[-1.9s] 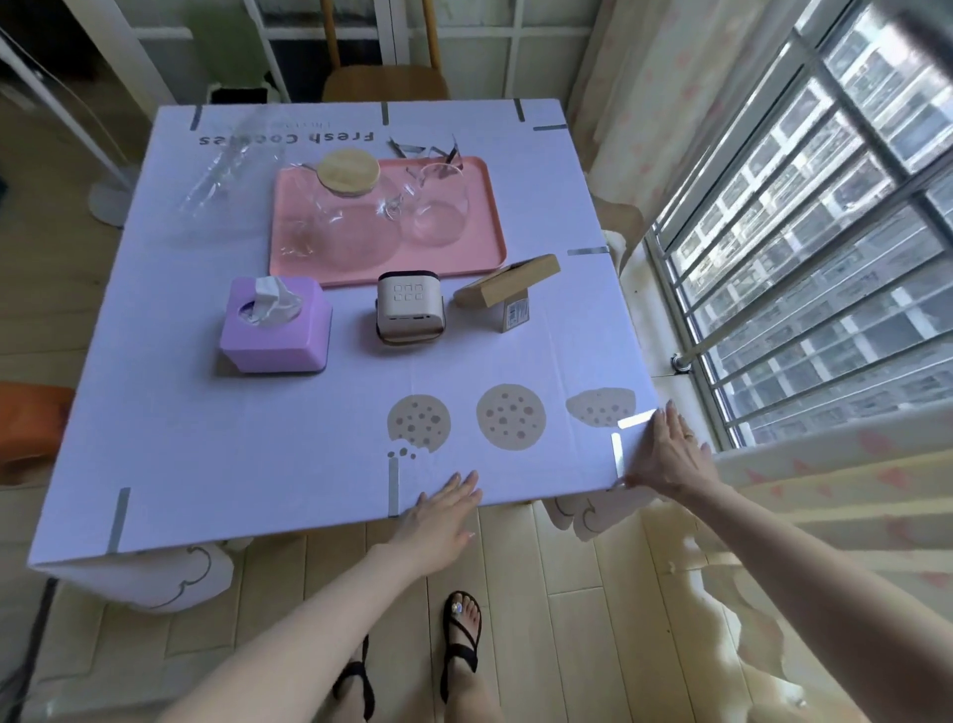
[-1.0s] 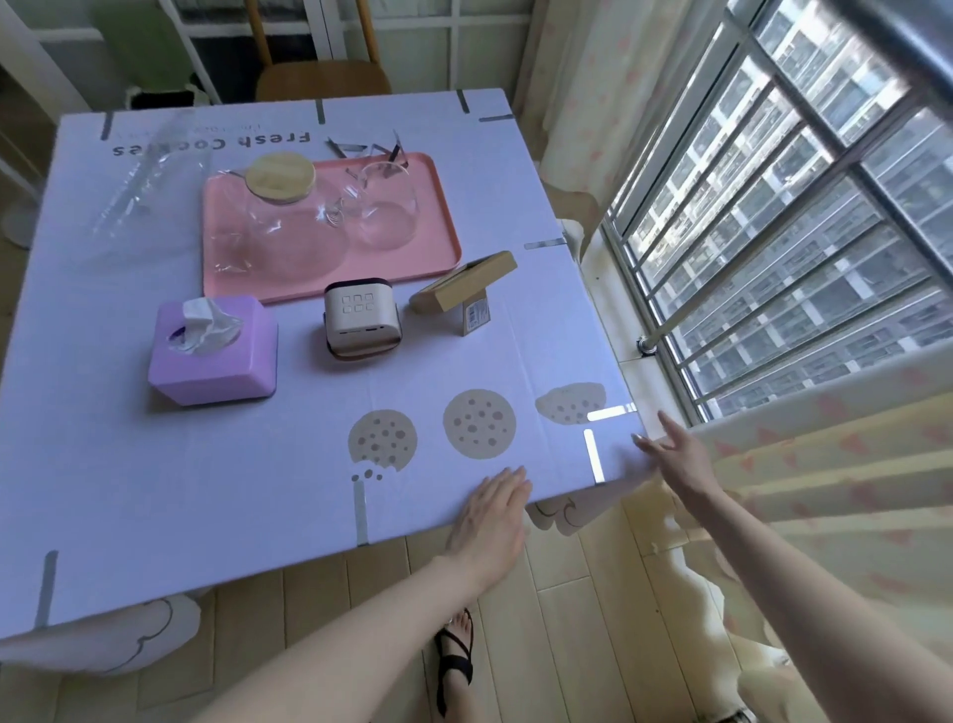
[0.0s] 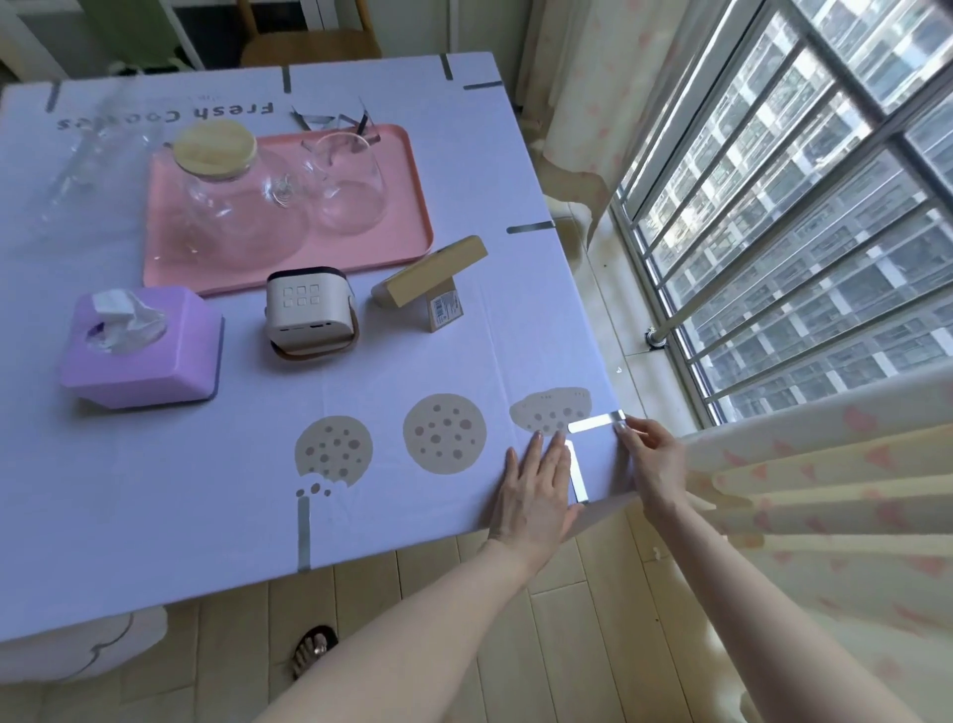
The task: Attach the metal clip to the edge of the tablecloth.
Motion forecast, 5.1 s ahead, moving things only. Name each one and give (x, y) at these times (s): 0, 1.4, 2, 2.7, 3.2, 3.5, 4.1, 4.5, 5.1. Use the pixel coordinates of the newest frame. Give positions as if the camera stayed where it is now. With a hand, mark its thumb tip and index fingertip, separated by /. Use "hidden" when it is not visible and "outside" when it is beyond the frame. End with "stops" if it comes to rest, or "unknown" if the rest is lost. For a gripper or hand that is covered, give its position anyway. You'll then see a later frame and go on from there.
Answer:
metal tablecloth clip: (362, 121) (362, 121) (362, 121) (362, 121) (359, 126) (356, 123) (349, 117) (209, 139) (97, 230)
metal tablecloth clip: (310, 119) (310, 119) (310, 119) (310, 119) (310, 119) (318, 134) (297, 95) (144, 104) (94, 192)
left hand: (587, 540)/(564, 471) outside/(23, 225) (120, 125)/(145, 123) (215, 57)/(235, 57) (306, 135)/(352, 132) (320, 140)/(353, 132) (285, 115)/(302, 102) (134, 128)/(151, 113) (78, 191)/(107, 193)
right hand: (618, 425)/(617, 423) (158, 291)/(144, 271) (120, 198)/(127, 176) (162, 112)/(181, 100) (294, 91)/(315, 99) (340, 117)/(363, 133) (283, 89)/(304, 91) (123, 103)/(133, 88) (7, 198)/(25, 183)

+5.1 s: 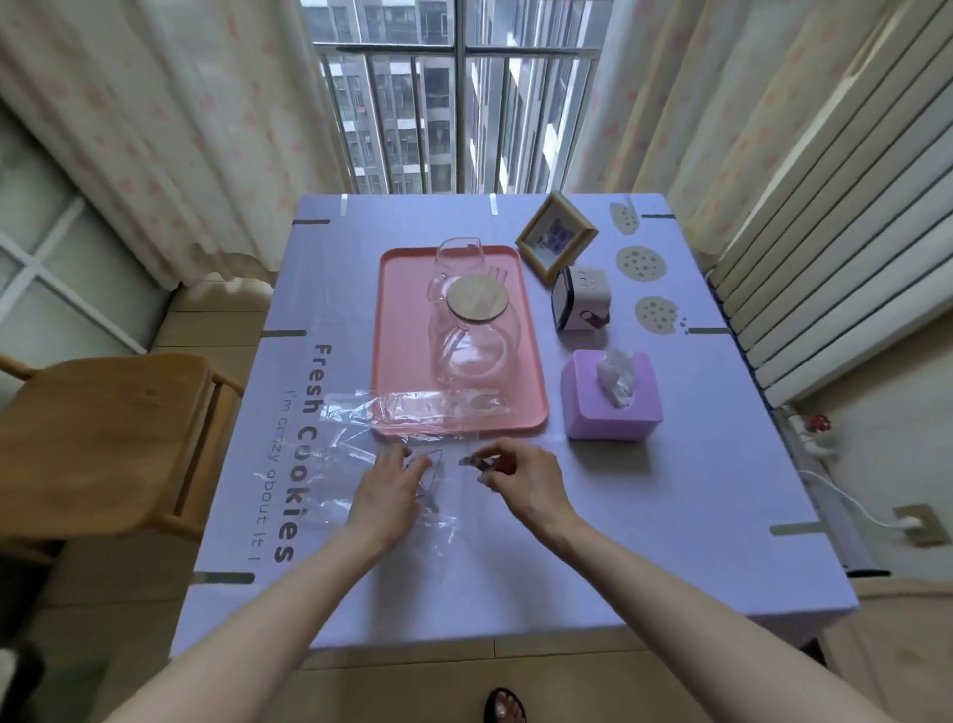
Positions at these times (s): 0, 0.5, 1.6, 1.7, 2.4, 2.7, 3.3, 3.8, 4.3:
metal tablecloth clip: (476, 464) (503, 556) (558, 628) (556, 628) (537, 625) (536, 633) (533, 638) stops
metal tablecloth clip: (429, 471) (399, 493) stops
left hand: (408, 506)/(425, 467) (498, 552)/(499, 570) (535, 599)/(517, 549) (534, 609)/(520, 556) (528, 624)/(524, 567) (522, 623)/(535, 598) (521, 622)/(532, 606) stops
right hand: (484, 482)/(472, 462) (501, 567)/(499, 551) (556, 678)/(556, 670) (553, 679)/(551, 669) (539, 650)/(546, 648) (540, 648)/(534, 641) (537, 652)/(531, 657) (536, 660)/(533, 668) (530, 656)/(529, 667)

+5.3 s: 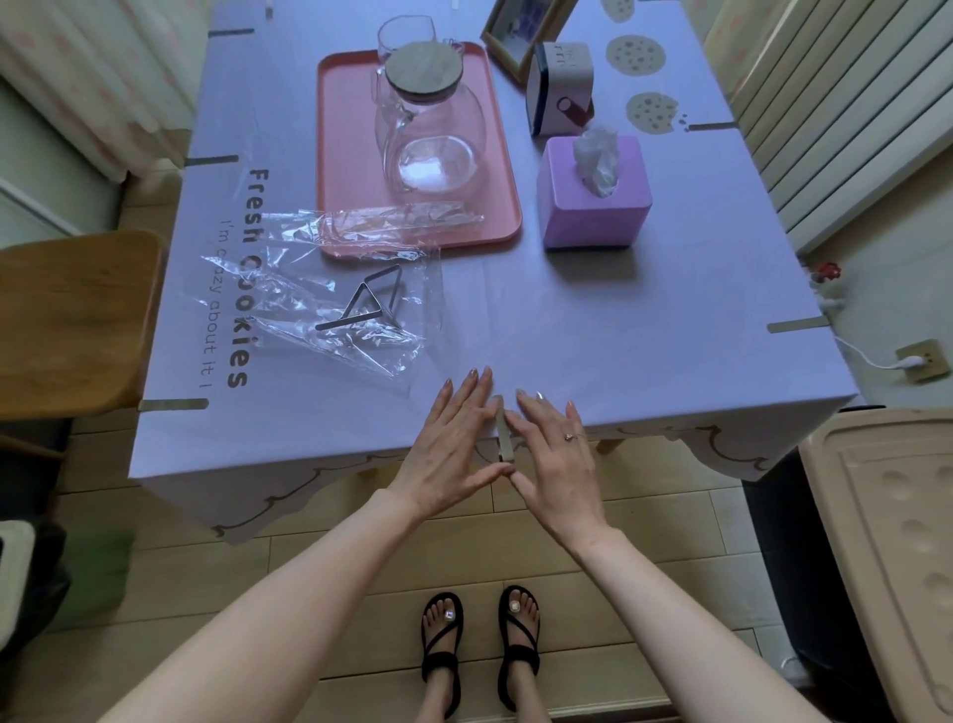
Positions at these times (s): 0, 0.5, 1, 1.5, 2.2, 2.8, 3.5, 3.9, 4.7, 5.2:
metal tablecloth clip: (503, 432) (499, 406) stops
metal tablecloth clip: (353, 309) (353, 309) (353, 309) (353, 309) (372, 342) (304, 454) (246, 444) (257, 415) (258, 418) (245, 419)
left hand: (513, 459)/(500, 394) (508, 433)/(495, 386) (506, 434)/(495, 389) (431, 381)/(433, 358) (338, 352)/(339, 349) (288, 427)/(293, 423) (238, 439)/(238, 437) (199, 396)/(153, 415) (198, 389)/(163, 410) (171, 394)/(133, 386)
right hand: (507, 474)/(511, 414) (506, 430)/(512, 403) (512, 443)/(512, 405) (524, 444)/(503, 413) (439, 418)/(407, 361) (294, 494)/(295, 492) (252, 475)/(239, 467) (261, 429)/(262, 416) (261, 430)/(256, 423) (244, 431)/(237, 432)

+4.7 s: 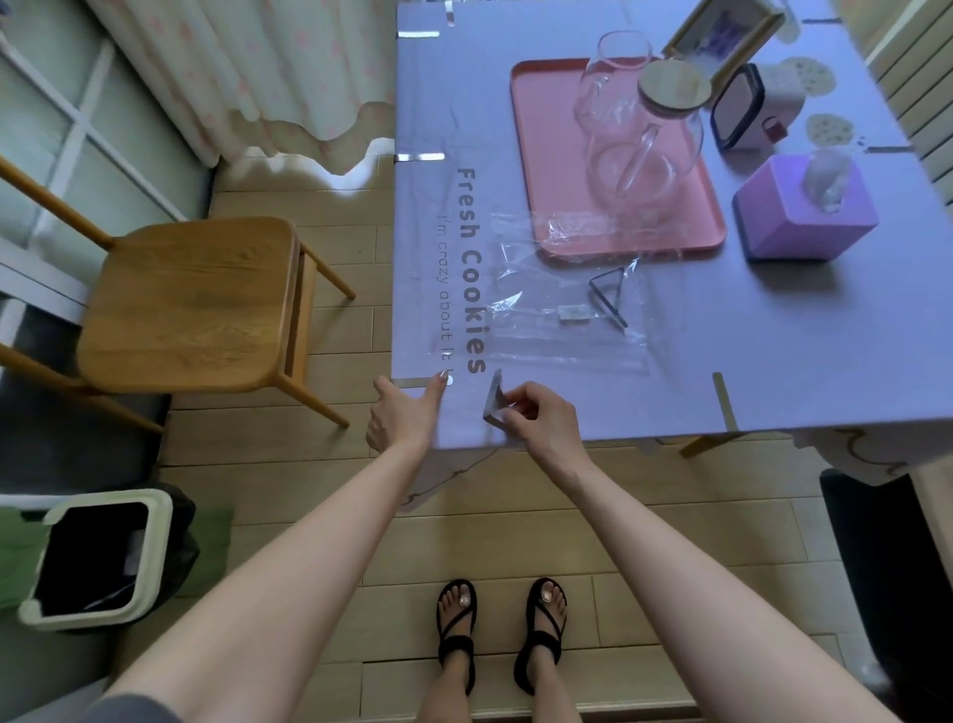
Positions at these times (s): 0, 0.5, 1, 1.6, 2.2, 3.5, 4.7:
metal tablecloth clip: (496, 402) (494, 403) (467, 462) (471, 479) (470, 450) (466, 417) hidden
left hand: (442, 372)/(395, 390) (423, 376)/(375, 366) (486, 471)/(470, 431) (477, 498)/(477, 450) (474, 479)/(453, 422) (473, 437)/(450, 427) (439, 479)/(458, 463)
right hand: (507, 414)/(501, 407) (500, 413)/(497, 414) (473, 463)/(467, 473) (477, 480)/(472, 493) (488, 488)/(486, 447) (474, 431)/(483, 434) (563, 367)/(545, 345)

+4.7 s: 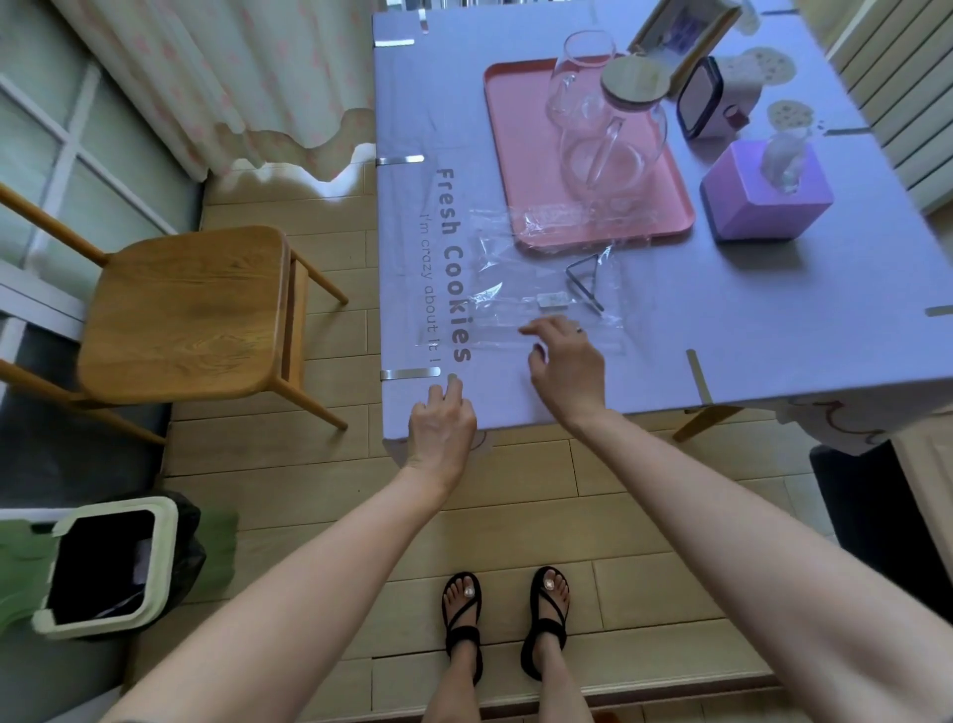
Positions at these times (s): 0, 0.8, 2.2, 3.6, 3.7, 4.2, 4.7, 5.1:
metal tablecloth clip: (585, 282) (585, 282) (864, 361) (952, 390) (952, 391) (952, 392) (947, 393) (941, 399)
left hand: (431, 464)/(448, 447) (513, 388)/(508, 378) (844, 346)/(847, 331) outside/(945, 357) outside/(944, 359) outside/(943, 362) outside/(948, 364) outside/(944, 368)
right hand: (543, 352)/(525, 331) (582, 297)/(572, 276) (901, 366)/(897, 375) (949, 394)/outside (949, 393)/outside (945, 397)/outside (945, 399)/(951, 408) (939, 407)/(946, 414)

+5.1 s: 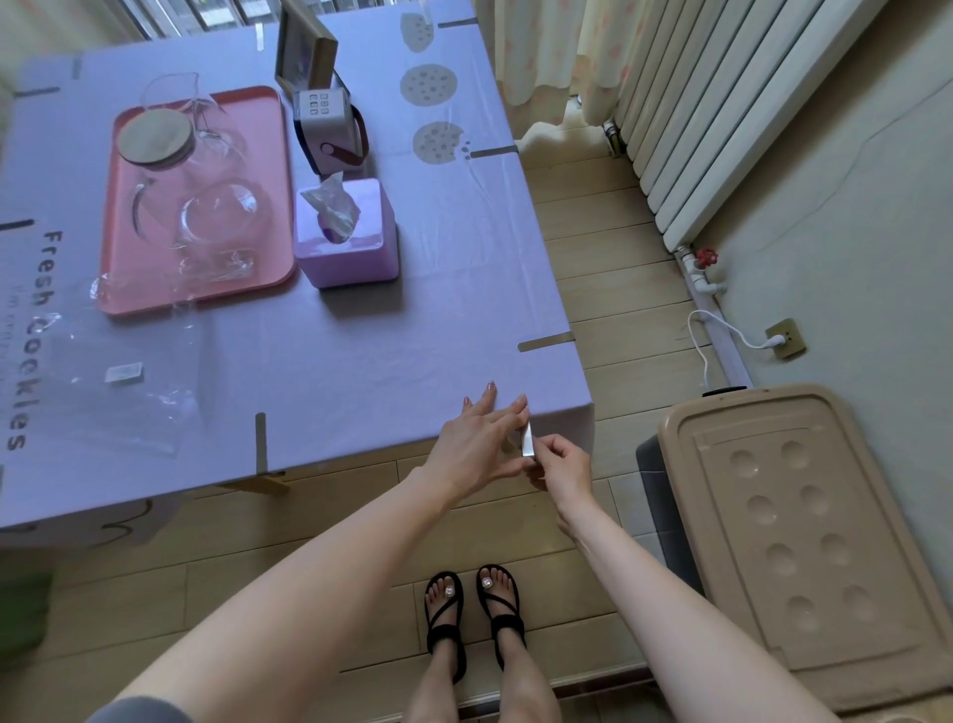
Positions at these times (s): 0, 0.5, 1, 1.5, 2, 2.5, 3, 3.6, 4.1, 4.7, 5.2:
metal tablecloth clip: (527, 440) (526, 416) (524, 411) (522, 402) (519, 385) (520, 377) stops
left hand: (532, 460)/(528, 407) (520, 469)/(514, 406) (517, 465)/(506, 401) (512, 460)/(505, 406) (512, 441)/(510, 410) (520, 449)/(507, 406) (499, 414)/(502, 372) (546, 417)/(526, 343) (545, 413)/(526, 344) (535, 415)/(507, 334) (532, 410)/(509, 343)
right hand: (532, 446)/(528, 455) (529, 429)/(524, 433) (546, 447)/(540, 391) (538, 447)/(538, 398) (535, 410)/(535, 395) (536, 417)/(530, 391) (549, 429)/(529, 393) (556, 389)/(569, 336) (563, 387)/(571, 335) (567, 357)/(566, 338) (568, 342)/(573, 339)

